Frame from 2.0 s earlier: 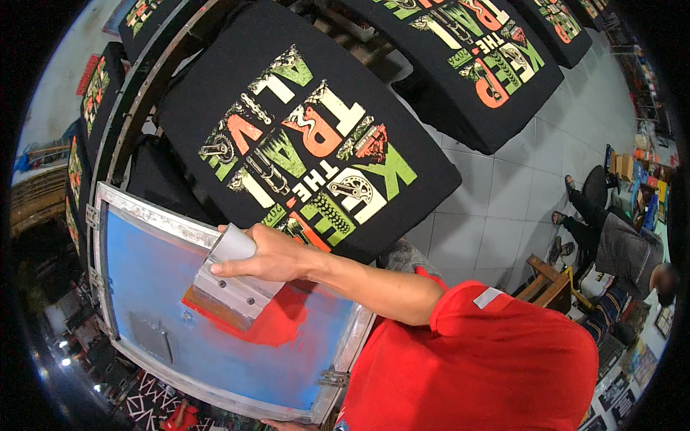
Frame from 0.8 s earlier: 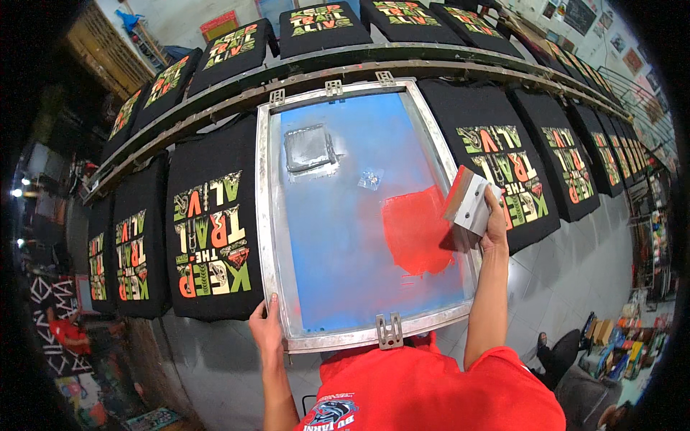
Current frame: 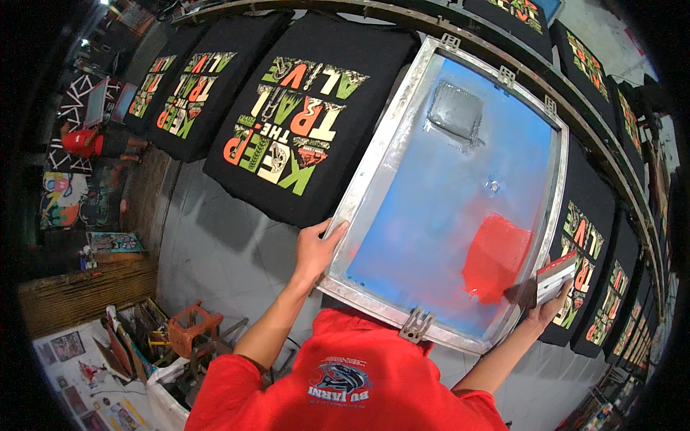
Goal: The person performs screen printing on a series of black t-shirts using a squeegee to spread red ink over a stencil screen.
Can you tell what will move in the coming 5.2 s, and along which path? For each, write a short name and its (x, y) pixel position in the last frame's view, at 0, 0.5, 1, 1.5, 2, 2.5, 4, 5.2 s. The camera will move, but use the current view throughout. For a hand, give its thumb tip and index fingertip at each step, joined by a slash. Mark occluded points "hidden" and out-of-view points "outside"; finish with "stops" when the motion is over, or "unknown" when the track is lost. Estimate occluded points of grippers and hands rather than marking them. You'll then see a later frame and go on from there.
aluminium-framed blue printing screen: (455, 199) (466, 201) (454, 200) (457, 203) (457, 204) (457, 204) (466, 215) (197, 202)
metal-handled squeegee: (555, 278) (547, 266) (500, 240) (479, 274) (470, 298) (497, 237) (525, 271) (224, 191)
left hand: (346, 225)/(342, 221) (346, 219)/(341, 216) (333, 212)/(325, 206) (335, 214)/(328, 208) (336, 213)/(328, 206) (338, 213)/(329, 206) (317, 241)/(315, 239) (151, 249)/(157, 253)
right hand: (569, 279)/(562, 262) (545, 272)/(552, 261) (513, 248)/(509, 238) (480, 285)/(482, 272) (474, 307)/(474, 295) (507, 253)/(503, 242) (549, 270)/(540, 260) (224, 171)/(239, 166)

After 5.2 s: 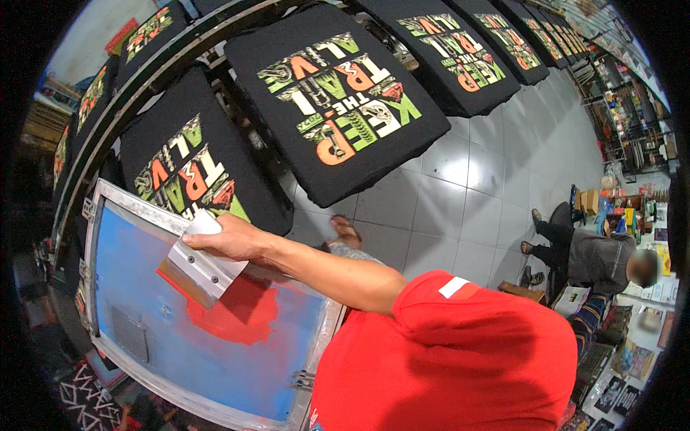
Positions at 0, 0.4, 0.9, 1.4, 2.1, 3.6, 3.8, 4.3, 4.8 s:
aluminium-framed blue printing screen: (199, 315) (168, 325) (137, 334) (119, 315) (112, 298) (132, 279) (132, 277) (129, 282) (131, 283)
metal-handled squeegee: (202, 262) (156, 274) (118, 291) (119, 284) (132, 271) (120, 291) (124, 285) (141, 314) (137, 298)
left hand: (221, 402)/(230, 401) (210, 414)/(222, 412) (190, 422)/(205, 421) (143, 385)/(148, 383) (127, 354)/(134, 354) (132, 345)/(138, 344) stops
right hand: (184, 241)/(193, 236) (139, 260)/(154, 259) (104, 281)/(118, 279) (109, 272)/(118, 271) (125, 261)/(130, 257) (122, 289)/(117, 286) (127, 285)/(124, 283) (145, 318)/(141, 315) (140, 301)/(137, 297)

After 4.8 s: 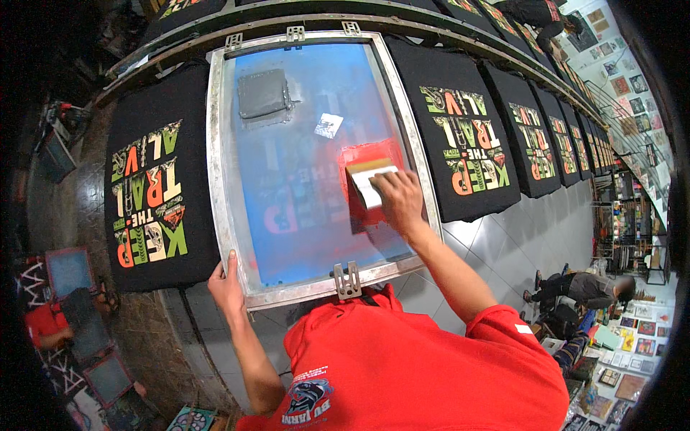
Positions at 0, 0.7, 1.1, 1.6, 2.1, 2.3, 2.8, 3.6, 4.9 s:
aluminium-framed blue printing screen: (321, 164) (321, 163) (321, 163) (321, 162) (320, 163) (321, 164) (322, 160) (201, 199) (142, 214)
metal-handled squeegee: (372, 182) (385, 212) (388, 228) (379, 189) (374, 176) (369, 141) (429, 174) (322, 158) (189, 199)
left hand: (231, 254)/(231, 255) (229, 251)/(230, 254) (231, 254)/(230, 256) (229, 250)/(229, 253) (231, 254)/(231, 256) (230, 248)/(230, 251) (230, 268)/(234, 274) (155, 302)/(163, 306) (117, 293)/(126, 298)
right hand: (379, 187)/(375, 180) (388, 216)/(385, 210) (389, 235)/(386, 225) (397, 184)/(388, 182) (383, 182)/(378, 174) (379, 148)/(383, 136) (451, 158)/(437, 153) (343, 139)/(332, 137) (194, 188)/(203, 183)

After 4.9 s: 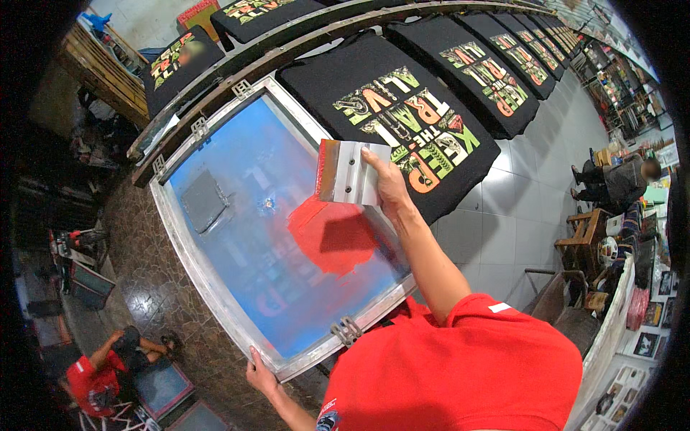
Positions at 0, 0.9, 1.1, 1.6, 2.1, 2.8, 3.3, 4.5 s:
aluminium-framed blue printing screen: (278, 226) (283, 232) (281, 233) (282, 231) (283, 229) (285, 231) (276, 248) (164, 374)
metal-handled squeegee: (351, 172) (309, 206) (321, 225) (362, 265) (318, 216) (307, 197) (372, 184) (156, 364)
left hand: (251, 348)/(260, 352) (253, 340)/(252, 341) (255, 342)/(250, 345) (255, 342)/(252, 346) (253, 339)/(249, 343) (255, 339)/(251, 343) (249, 343)/(253, 343) outside
right hand: (365, 152)/(357, 157) (319, 199)/(311, 198) (332, 224)/(327, 221) (367, 268)/(359, 264) (335, 212)/(330, 209) (311, 204)/(314, 189) (379, 160)/(372, 163) (143, 362)/(156, 346)

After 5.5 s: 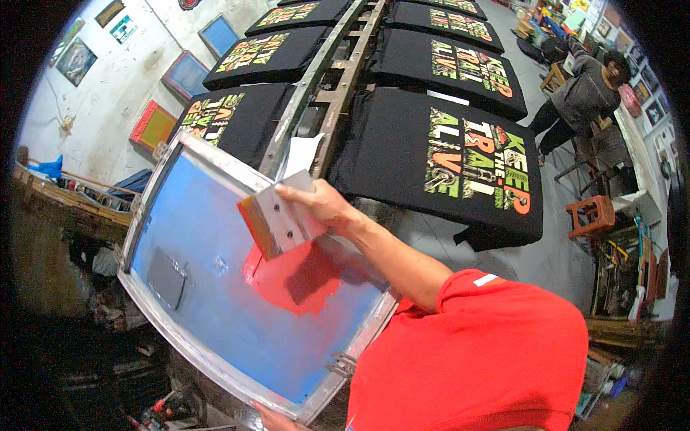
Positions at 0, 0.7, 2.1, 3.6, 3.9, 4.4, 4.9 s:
aluminium-framed blue printing screen: (246, 278) (180, 207) (222, 162) (224, 171) (228, 171) (254, 191) (250, 186)
metal-handled squeegee: (280, 217) (255, 164) (260, 270) (221, 258) (221, 262) (200, 209) (211, 206)
left hand: (249, 401)/(253, 398) (149, 275)/(158, 281) (184, 153)/(188, 160) (207, 133)/(207, 141) (209, 136)/(208, 143) (216, 138)/(213, 145) (216, 138)/(212, 145)
right hand: (276, 189)/(277, 197) (261, 146)/(261, 149) (243, 285)/(274, 274) (209, 271)/(235, 268) (210, 274)/(234, 271) (195, 214)/(201, 212) (209, 216)/(213, 208)

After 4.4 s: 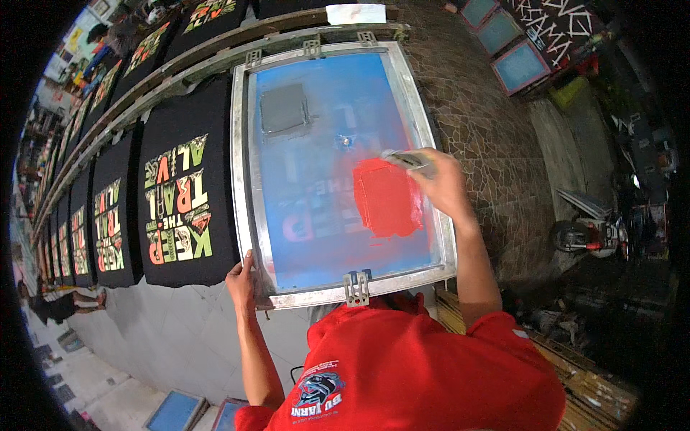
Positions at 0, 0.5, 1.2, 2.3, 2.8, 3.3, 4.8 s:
aluminium-framed blue printing screen: (341, 172) (335, 175) (341, 175) (343, 172) (338, 173) (298, 192) (203, 194)
metal-handled squeegee: (408, 161) (381, 188) (392, 216) (391, 150) (443, 178) (425, 169) (294, 180)
left hand: (248, 253)/(255, 265) (248, 253)/(255, 266) (250, 254)/(256, 261) (253, 247)/(258, 256) (254, 268)/(260, 275) (229, 283)/(233, 288) (156, 285)/(166, 292)
right hand: (414, 168)/(413, 154) (396, 185)/(387, 179) (400, 220)/(395, 212) (400, 165)/(398, 147) (463, 160)/(447, 159) (441, 146)/(428, 146) (304, 159)/(309, 159)

